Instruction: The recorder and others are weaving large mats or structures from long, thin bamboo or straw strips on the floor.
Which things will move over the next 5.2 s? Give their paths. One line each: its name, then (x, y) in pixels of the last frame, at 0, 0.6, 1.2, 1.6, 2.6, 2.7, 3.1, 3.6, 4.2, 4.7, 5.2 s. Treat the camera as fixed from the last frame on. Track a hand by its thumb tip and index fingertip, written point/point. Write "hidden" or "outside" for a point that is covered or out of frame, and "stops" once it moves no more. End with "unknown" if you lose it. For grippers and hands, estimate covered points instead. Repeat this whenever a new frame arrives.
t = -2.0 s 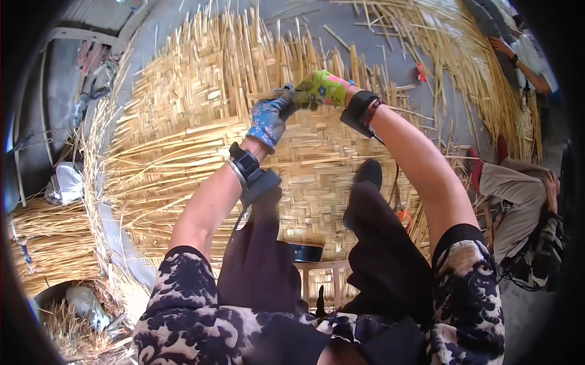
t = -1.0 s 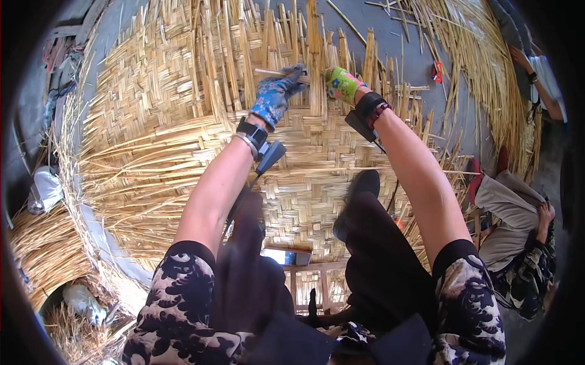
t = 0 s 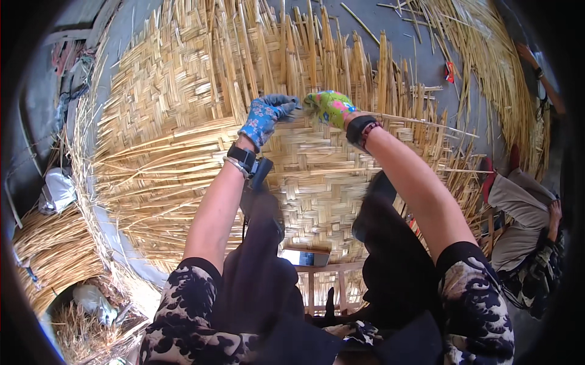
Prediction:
thin pale bamboo strip: (384, 116) (376, 112) (408, 115) (423, 117) (415, 96) (410, 102) (419, 107) (425, 95) hidden hidden hidden
left hand: (295, 104)/(296, 100) (313, 100)/(307, 92) (322, 106)/(327, 79) (358, 115)/(357, 108) (362, 107)/(365, 99) (356, 109)/(360, 101) (349, 115)/(359, 108) (385, 114)/(383, 111) (390, 107)/(383, 106) (394, 108)/(387, 107) (395, 107)/(388, 105)
right hand: (317, 109)/(314, 105) (316, 109)/(315, 105) (384, 115)/(380, 114) (393, 115)/(387, 108) (390, 112)/(389, 106) (391, 112)/(391, 105) (384, 105)/(385, 102) (407, 123)/(405, 113) (416, 105)/(414, 97) (424, 101)/(421, 92) (421, 104)/(409, 98)

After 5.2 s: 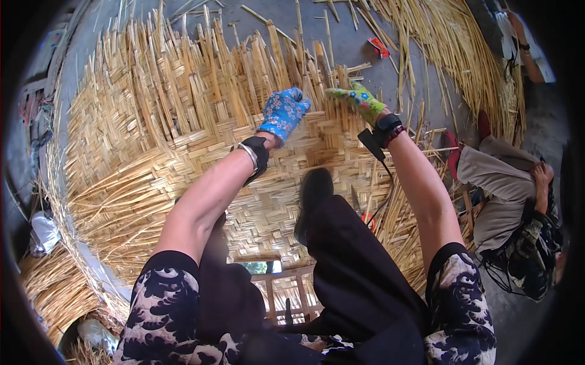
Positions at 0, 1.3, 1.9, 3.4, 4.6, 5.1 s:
flat golden bamboo strip: hidden hidden hidden hidden (389, 289) outside
left hand: (302, 101)/(297, 100) (273, 95)/(262, 76) (256, 175)/(258, 167) (350, 308)/(368, 300) (390, 326)/(384, 298) outside
right hand: (338, 89)/(326, 86) (348, 214)/(356, 198) (344, 218)/(351, 206) (328, 260)/(329, 255) (389, 283)/(398, 272) outside

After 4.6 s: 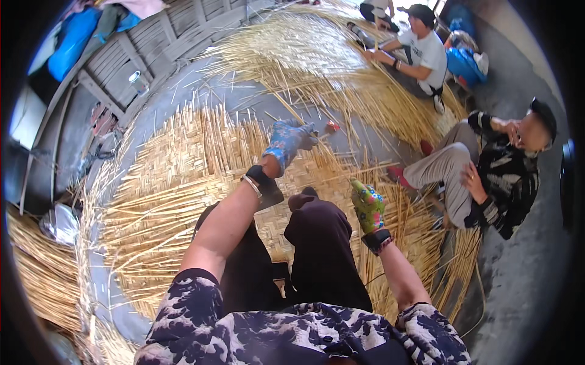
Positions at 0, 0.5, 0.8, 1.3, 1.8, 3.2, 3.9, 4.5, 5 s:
flat golden bamboo strip: (336, 162) (265, 103) (249, 103) (276, 101) (277, 103) (256, 110) (260, 107) (262, 114) (273, 124)
left hand: (314, 125)/(314, 129) (278, 118)/(284, 115) (264, 114)/(267, 113) (286, 113)/(287, 113) (288, 115)/(289, 118) (277, 120)/(277, 114) (278, 118)/(279, 111) (278, 119)/(276, 112) (256, 111)/(251, 104)
right hand: (355, 194)/(355, 182) (295, 125)/(293, 131) (283, 123)/(281, 125) (301, 128)/(297, 126) (304, 126)/(299, 127) (296, 137)/(293, 132) (296, 133)/(293, 127) (294, 137)/(288, 133) (295, 140)/(290, 135)

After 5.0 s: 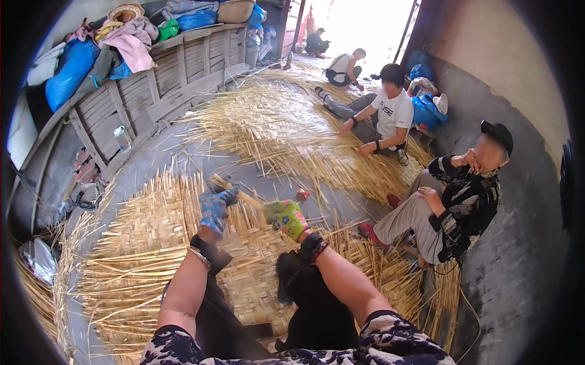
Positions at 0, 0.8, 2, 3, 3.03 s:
flat golden bamboo strip: (249, 199) (335, 194) (342, 213) (280, 216) (277, 217)
left hand: (234, 187)/(229, 180) (254, 238)/(251, 233) (243, 250)/(240, 244) (236, 229)/(236, 226) (233, 231)/(233, 227)
right hand: (268, 213)/(264, 208) (269, 228)/(270, 227) (286, 233)/(287, 226) (320, 214)/(320, 211) (318, 213)/(318, 210)

